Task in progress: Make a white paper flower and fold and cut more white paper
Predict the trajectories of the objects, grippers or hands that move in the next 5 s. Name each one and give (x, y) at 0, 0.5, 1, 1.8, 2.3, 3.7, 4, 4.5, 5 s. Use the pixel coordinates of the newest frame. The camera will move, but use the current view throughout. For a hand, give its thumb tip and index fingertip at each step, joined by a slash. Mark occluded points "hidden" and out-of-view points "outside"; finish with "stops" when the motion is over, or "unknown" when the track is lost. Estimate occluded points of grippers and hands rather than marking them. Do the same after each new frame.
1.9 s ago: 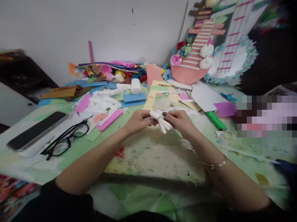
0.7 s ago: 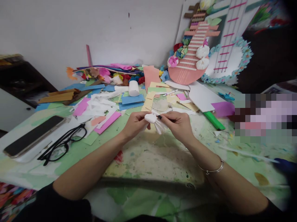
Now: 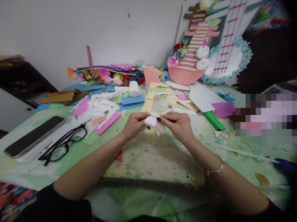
left hand: (153, 120)/(156, 123) (153, 120)/(155, 124) (148, 116)/(153, 118) (152, 125)/(155, 120) (153, 123)/(155, 120) (153, 123)/(154, 120) (157, 124)/(157, 122) stops
right hand: (159, 118)/(156, 119) (159, 119)/(156, 119) (159, 119)/(156, 123) (160, 119)/(156, 124) (159, 120)/(156, 123) (159, 120)/(156, 124) (160, 120)/(158, 126) stops

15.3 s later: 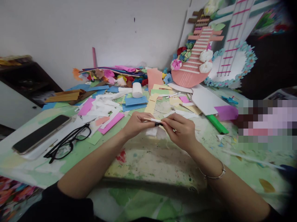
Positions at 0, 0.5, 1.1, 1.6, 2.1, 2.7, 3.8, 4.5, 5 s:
white paper flower: (153, 129) (152, 121) (150, 117) (153, 118) (154, 122) (155, 120) (158, 120) (155, 130) (154, 132)
thin wooden stick: (162, 121) (175, 113) (167, 122) (170, 119) (168, 116) (169, 115) (169, 114) (167, 121) (168, 121)
left hand: (158, 125)/(159, 124) (152, 116)/(154, 115) (152, 110)/(153, 112) (153, 112)/(154, 114) (158, 118)/(158, 119) (154, 112)/(155, 119) (158, 124)/(157, 116) (155, 121)/(156, 119) (156, 119)/(158, 120)
right hand: (164, 123)/(161, 123) (179, 113)/(179, 121) (169, 120)/(169, 125) (169, 119)/(169, 124) (172, 116)/(161, 112) (174, 116)/(161, 111) (173, 117)/(161, 111) (169, 121)/(156, 115) (169, 122)/(155, 117)

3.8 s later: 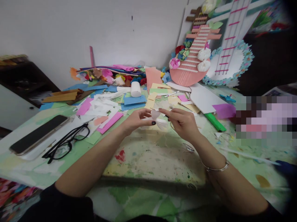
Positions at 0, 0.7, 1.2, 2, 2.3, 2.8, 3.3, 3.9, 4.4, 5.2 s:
white paper flower: (156, 118) (153, 128) (153, 131) (156, 132) (158, 132) (159, 130) (159, 129) (160, 127) (159, 126) (157, 127)
thin wooden stick: (167, 113) (166, 119) (166, 120) (168, 121) (170, 121) stops
left hand: (156, 123)/(155, 115) (154, 120)/(155, 118) (155, 117)/(156, 118) (157, 119)/(157, 119) (157, 121)/(158, 120) (159, 122)/(159, 120) (156, 121)/(159, 118) (157, 124)/(159, 116) (158, 123)/(158, 113) (160, 125)/(160, 115)
right hand: (171, 115)/(159, 110) (168, 119)/(155, 114) (167, 120)/(154, 116) (164, 120)/(164, 123) (161, 121)/(164, 125) (161, 120)/(166, 125) (162, 120)/(164, 124) (161, 120)/(163, 124) (162, 120)/(164, 122) (163, 120)/(168, 125)

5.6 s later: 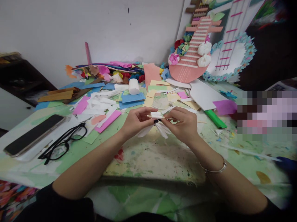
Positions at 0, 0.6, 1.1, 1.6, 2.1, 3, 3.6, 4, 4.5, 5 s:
thin wooden stick: (173, 120) (171, 119) (170, 120) (170, 120) (170, 118) (169, 118) (166, 118) (166, 113) (166, 112) hidden
right hand: (163, 117)/(166, 122) (162, 118)/(162, 121) (161, 118)/(163, 121) (160, 117)/(163, 121) (161, 115)/(162, 119) (161, 116)/(164, 120) (158, 119)/(159, 121) (160, 118)/(160, 121) stops

